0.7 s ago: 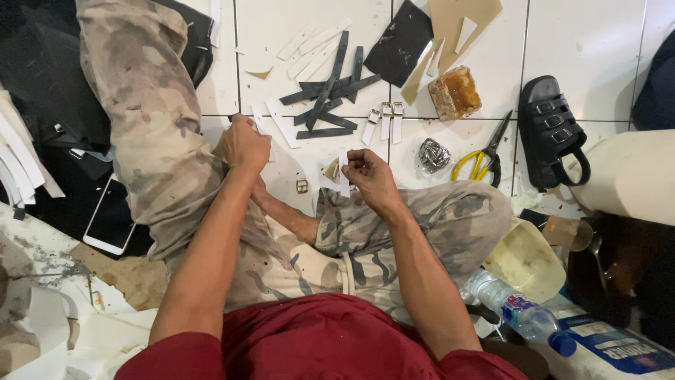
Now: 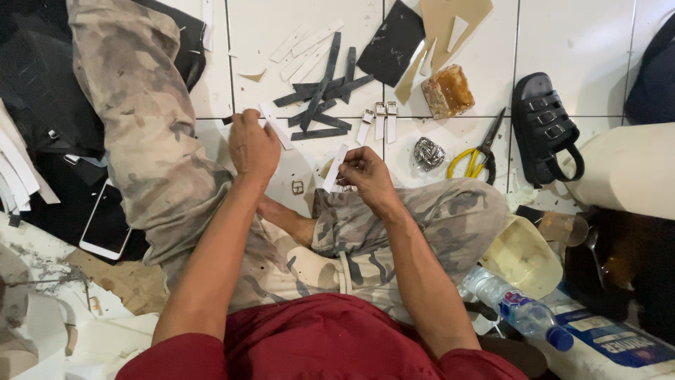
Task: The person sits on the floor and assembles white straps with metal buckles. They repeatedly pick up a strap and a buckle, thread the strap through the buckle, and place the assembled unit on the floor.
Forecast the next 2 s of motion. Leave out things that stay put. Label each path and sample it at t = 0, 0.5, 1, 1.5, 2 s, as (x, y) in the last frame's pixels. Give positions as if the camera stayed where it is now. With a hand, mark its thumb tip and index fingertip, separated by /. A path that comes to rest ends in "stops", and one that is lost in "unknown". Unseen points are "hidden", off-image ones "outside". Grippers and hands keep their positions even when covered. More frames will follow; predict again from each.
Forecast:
white strap: (276, 126) (277, 113) (298, 142) (329, 165) (327, 168)
left hand: (265, 126)/(256, 116) (275, 124)/(262, 112) (297, 148)/(295, 136) (330, 164)/(333, 151) (325, 166)/(330, 154)

